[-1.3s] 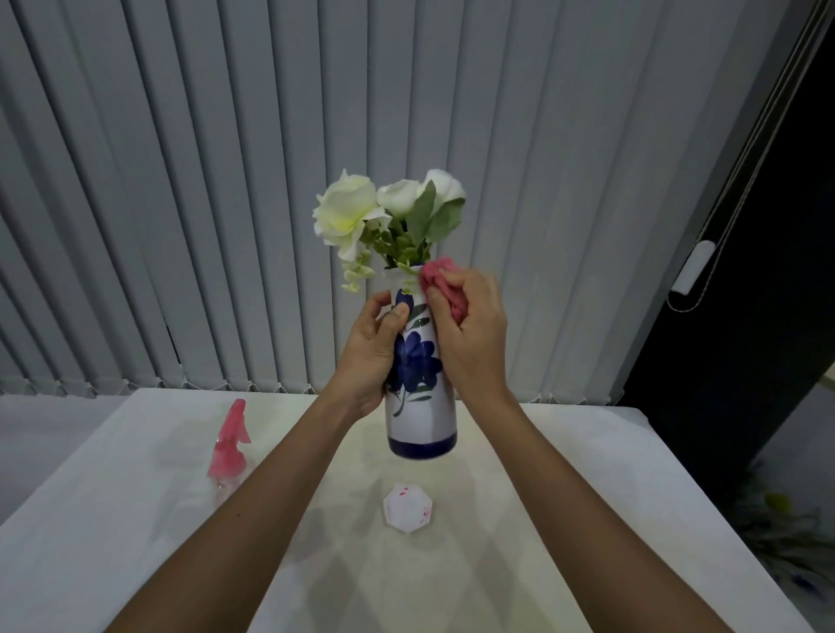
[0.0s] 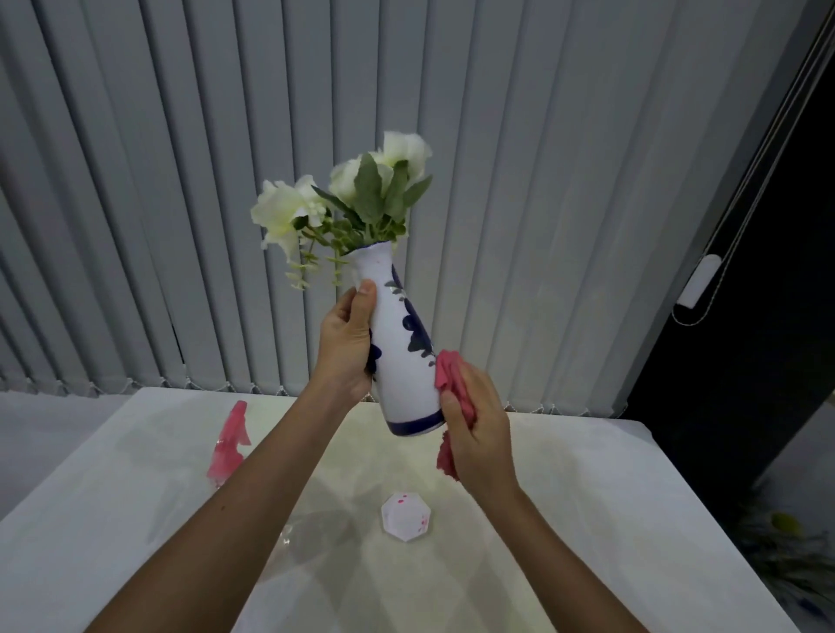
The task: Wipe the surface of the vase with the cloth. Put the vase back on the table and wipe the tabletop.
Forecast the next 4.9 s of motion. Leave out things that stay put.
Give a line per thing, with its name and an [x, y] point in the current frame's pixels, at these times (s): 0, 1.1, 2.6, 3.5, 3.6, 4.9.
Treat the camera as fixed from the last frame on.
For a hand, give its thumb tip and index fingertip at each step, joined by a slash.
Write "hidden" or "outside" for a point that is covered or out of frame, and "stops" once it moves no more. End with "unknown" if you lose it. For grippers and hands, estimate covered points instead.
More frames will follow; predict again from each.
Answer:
blue and white vase with white roses: [397, 333] [395, 345] [410, 480] [409, 487] stops
pink cloth: [453, 392] [445, 418] [484, 561] [489, 561] [488, 561] [499, 570]
clear spray bottle with pink trigger: [228, 472] [228, 472] [228, 472] [228, 472] [228, 472] [270, 534]
left hand: [371, 282]/[387, 292] [380, 291]/[392, 304] [427, 450]/[406, 438] [410, 489]/[381, 458] [381, 518]/[355, 489] [292, 539]/[243, 527]
right hand: [446, 387]/[442, 353] [440, 388]/[428, 374] [469, 570]/[472, 534] [467, 581]/[475, 537] [466, 580]/[475, 535] [493, 586]/[482, 553]

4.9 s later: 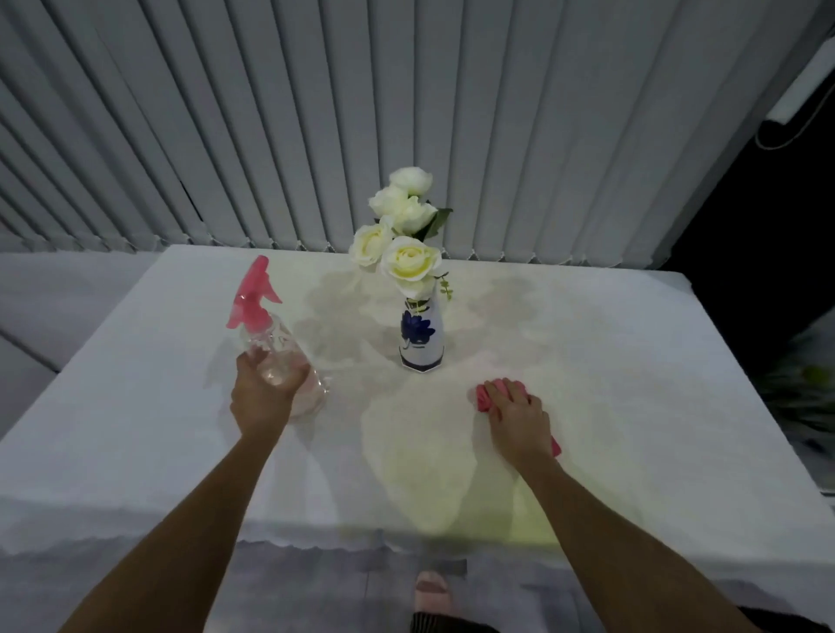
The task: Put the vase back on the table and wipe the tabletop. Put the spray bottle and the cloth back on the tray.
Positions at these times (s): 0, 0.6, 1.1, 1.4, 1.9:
pink cloth: [505, 397] [684, 562] outside outside outside
clear spray bottle with pink trigger: [271, 347] [515, 481] outside outside outside
left hand: [308, 362]/[265, 352] [519, 475]/[485, 430] outside outside outside
right hand: [498, 408]/[491, 383] [673, 572]/[669, 540] outside outside outside

